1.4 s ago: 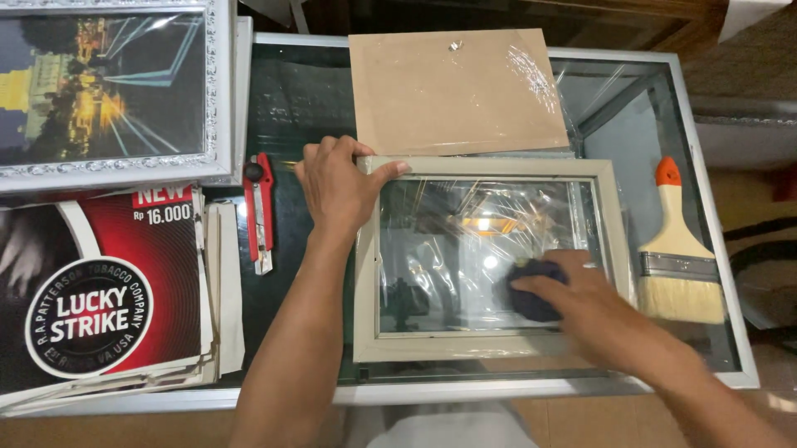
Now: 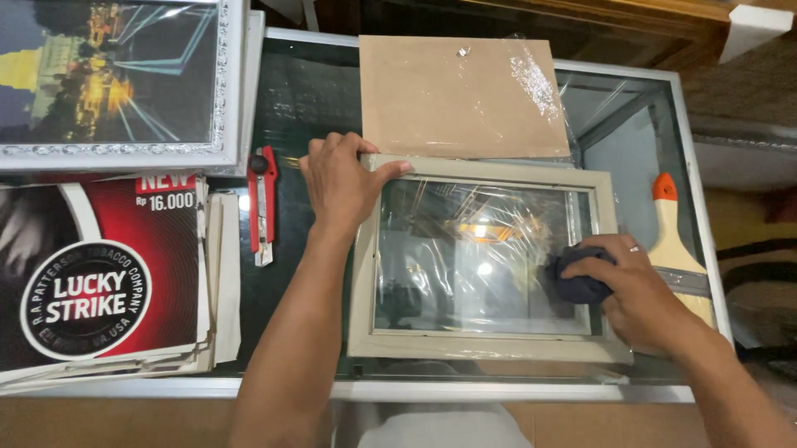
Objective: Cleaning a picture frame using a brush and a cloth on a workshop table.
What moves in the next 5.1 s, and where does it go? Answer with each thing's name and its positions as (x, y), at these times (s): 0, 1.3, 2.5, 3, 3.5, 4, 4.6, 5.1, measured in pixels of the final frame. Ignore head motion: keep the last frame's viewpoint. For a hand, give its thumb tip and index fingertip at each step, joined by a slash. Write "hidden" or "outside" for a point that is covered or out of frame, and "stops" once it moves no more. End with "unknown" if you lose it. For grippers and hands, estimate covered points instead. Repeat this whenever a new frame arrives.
dark blue cloth: (582, 276) (523, 229) (440, 303) (431, 222) (572, 216) (430, 202) (575, 213) (465, 276)
left hand: (407, 172)/(374, 159) (412, 174)/(377, 162) (380, 152)/(372, 159) (389, 151)/(372, 161) (391, 160)/(374, 162) stops
right hand: (606, 290)/(569, 279) (540, 250)/(512, 224) (470, 328)/(442, 287) (414, 250)/(436, 190) (564, 230)/(589, 214) (419, 223)/(431, 189) (567, 221)/(591, 214) (487, 313)/(474, 256)

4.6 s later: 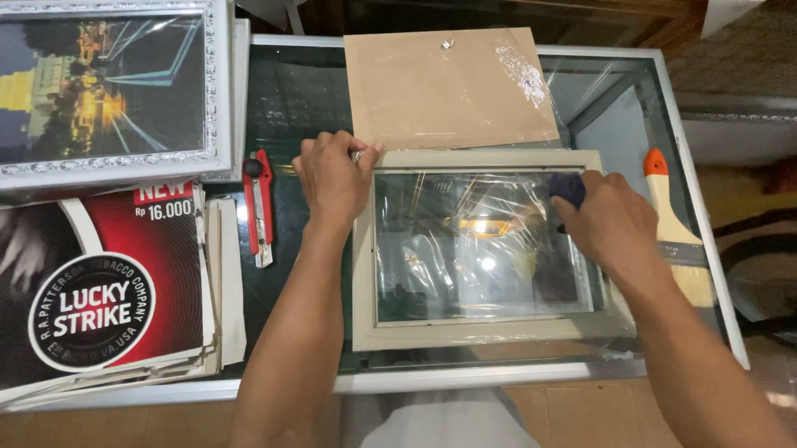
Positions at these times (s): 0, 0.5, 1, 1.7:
dark blue cloth: (568, 194) (461, 263) (421, 224) (413, 245)
right hand: (560, 203)/(584, 195) (485, 299)/(469, 243) (411, 254)/(418, 204) (423, 275)/(416, 228)

